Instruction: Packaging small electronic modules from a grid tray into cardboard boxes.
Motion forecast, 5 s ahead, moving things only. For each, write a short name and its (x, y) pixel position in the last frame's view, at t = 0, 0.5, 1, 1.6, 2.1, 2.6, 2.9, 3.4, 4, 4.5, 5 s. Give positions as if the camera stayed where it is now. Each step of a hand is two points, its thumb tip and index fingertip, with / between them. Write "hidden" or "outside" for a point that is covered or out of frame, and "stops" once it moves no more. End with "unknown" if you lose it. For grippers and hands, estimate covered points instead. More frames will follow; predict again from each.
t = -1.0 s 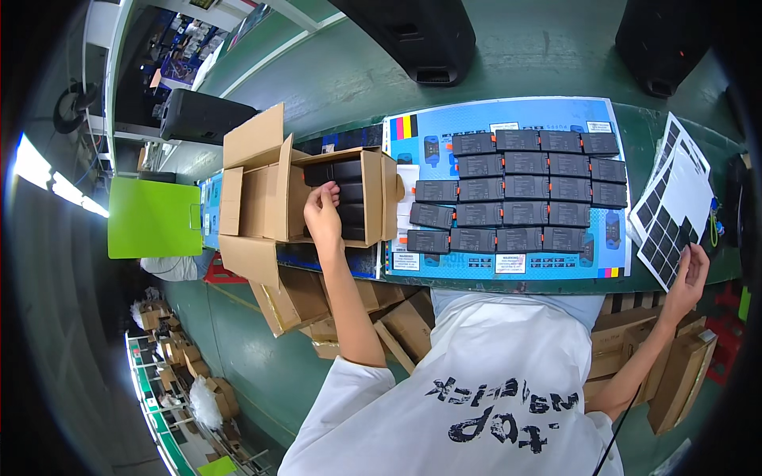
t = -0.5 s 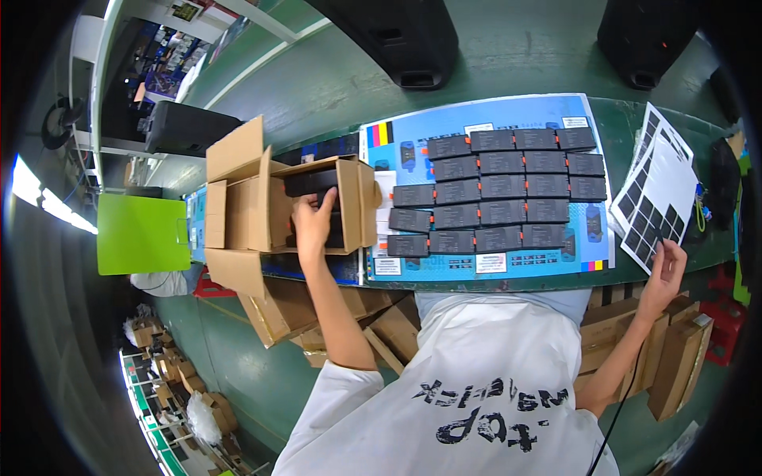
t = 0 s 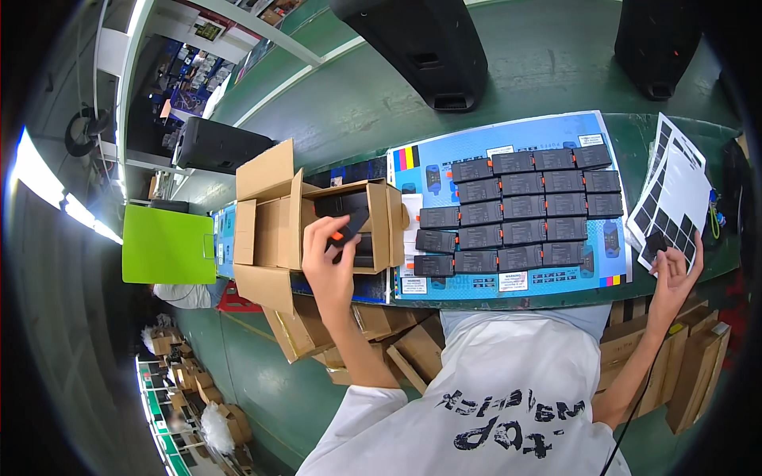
black battery module with orange tab: (349, 228) (516, 334) (519, 323) (523, 319) (533, 308) (566, 304) (604, 250) (607, 237) stops
black battery module with orange tab: (438, 217) (438, 217) (438, 217) (438, 217) (438, 217) (438, 217) (438, 217) (438, 217) (440, 219) (435, 192) (537, 108)
black label sticker: (656, 244) (558, 333) (537, 325) (538, 320) (542, 306) (568, 303) (608, 251) (610, 237) stops
left hand: (352, 239)/(346, 223) (468, 340)/(485, 356) (487, 332)/(499, 350) (491, 331)/(502, 345) (499, 326)/(517, 340) (539, 324)/(559, 324) (480, 250)/(477, 242) (419, 228)/(413, 210) (413, 227)/(410, 210) (411, 197)/(410, 201) (514, 123)/(526, 123)
right hand: (664, 254)/(683, 237) (576, 331)/(597, 298) (552, 327)/(584, 299) (553, 323)/(588, 295) (547, 326)/(580, 303) (572, 307)/(574, 285) (614, 251)/(622, 236) (617, 237)/(624, 225) (612, 241)/(625, 229) (621, 243)/(625, 248) (612, 250)/(620, 245)

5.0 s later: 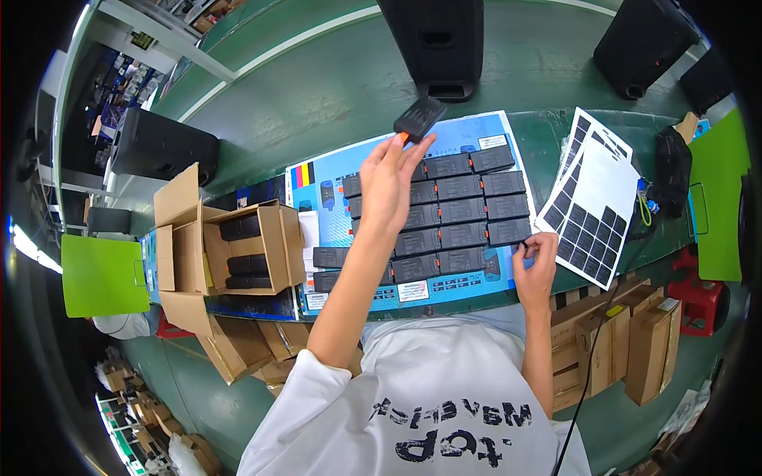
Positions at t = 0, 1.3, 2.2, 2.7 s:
black battery module with orange tab: (419, 118) (474, 48) hidden hidden
left hand: (398, 134)/(413, 132) (470, 66)/(471, 62) outside outside
right hand: (523, 249)/(531, 244) (527, 257)/(530, 252) (535, 246)/(536, 243) (600, 238)/(604, 230)

